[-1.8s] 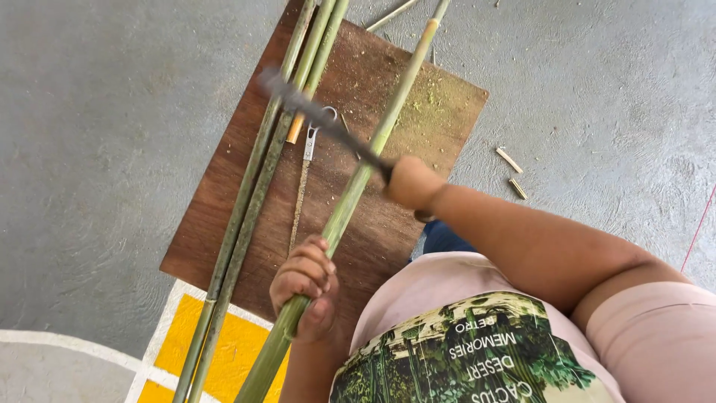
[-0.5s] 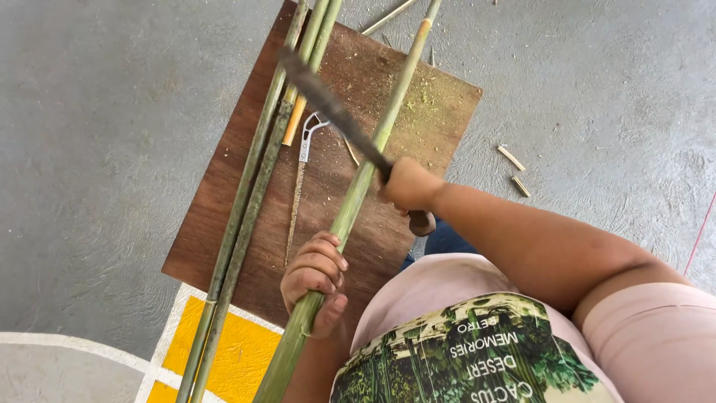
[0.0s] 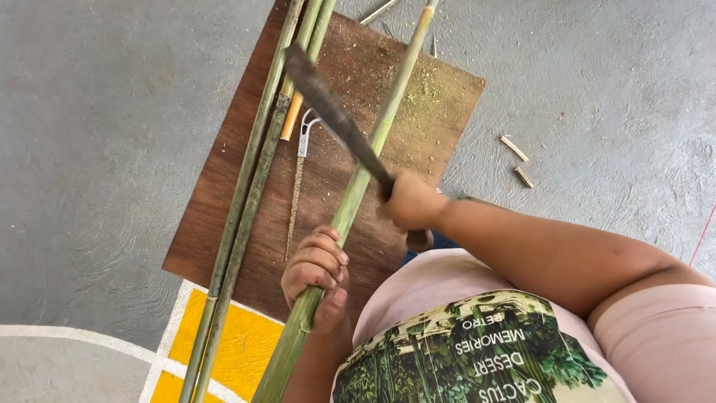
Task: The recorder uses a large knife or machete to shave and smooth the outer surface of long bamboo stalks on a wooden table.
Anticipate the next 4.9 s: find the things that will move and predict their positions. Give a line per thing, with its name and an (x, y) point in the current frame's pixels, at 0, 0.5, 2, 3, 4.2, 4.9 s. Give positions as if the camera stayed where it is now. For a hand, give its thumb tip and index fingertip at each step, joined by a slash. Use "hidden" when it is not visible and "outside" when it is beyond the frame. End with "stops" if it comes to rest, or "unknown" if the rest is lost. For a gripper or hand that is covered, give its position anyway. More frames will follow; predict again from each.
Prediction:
machete with dark blade: (355, 140) (335, 148) (315, 184) (364, 125) (404, 108) (376, 142)
long shaved green bamboo stalk: (354, 196) (345, 201) (343, 200) (358, 198) (274, 255) (333, 274)
left hand: (343, 296)/(330, 286) (320, 286)/(317, 282) (326, 277)/(319, 273) (352, 281)/(346, 273) (181, 338)/(222, 315) outside
right hand: (379, 213)/(388, 207) (380, 210)/(390, 209) (372, 234)/(375, 227) (383, 192)/(393, 189) (419, 161)/(422, 155) (404, 192)/(412, 186)

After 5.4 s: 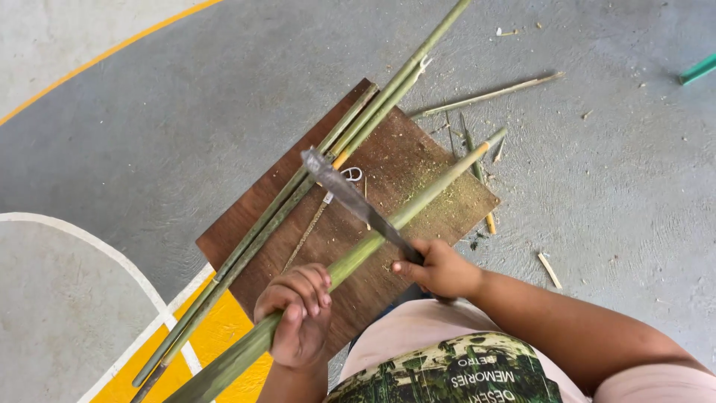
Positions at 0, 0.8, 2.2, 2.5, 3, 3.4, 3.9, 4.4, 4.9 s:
machete with dark blade: (376, 219) (357, 191) (398, 210) (410, 209) (434, 195) (416, 208) (436, 197) (418, 202) (426, 195)
long shaved green bamboo stalk: (352, 260) (367, 230) (391, 251) (394, 251) (405, 252) (406, 240) (410, 241) (408, 234) (417, 237)
left hand: (295, 310)/(304, 317) (264, 286)/(275, 299) (332, 307)/(331, 311) (336, 312)/(332, 315) (348, 327)/(342, 323) (350, 313)/(340, 316) (360, 308)/(348, 309) (371, 278)/(358, 283) (397, 272)/(380, 276)
right hand: (396, 270)/(409, 272) (383, 259)/(401, 251) (415, 258)/(419, 250) (422, 258)/(427, 251) (425, 249)/(430, 244) (417, 261)/(425, 261) (431, 246)/(434, 239) (423, 261)/(428, 253) (432, 243)/(433, 234)

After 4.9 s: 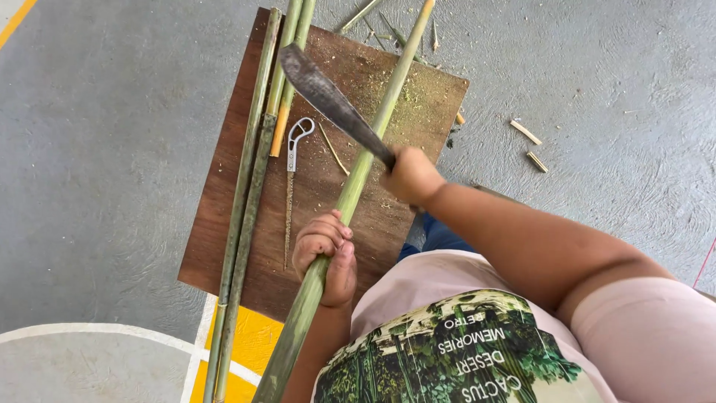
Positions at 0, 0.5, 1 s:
machete with dark blade: (356, 127) (377, 94) (333, 129)
right hand: (386, 174)/(383, 163) (392, 152)/(392, 141) (384, 164)/(379, 154)

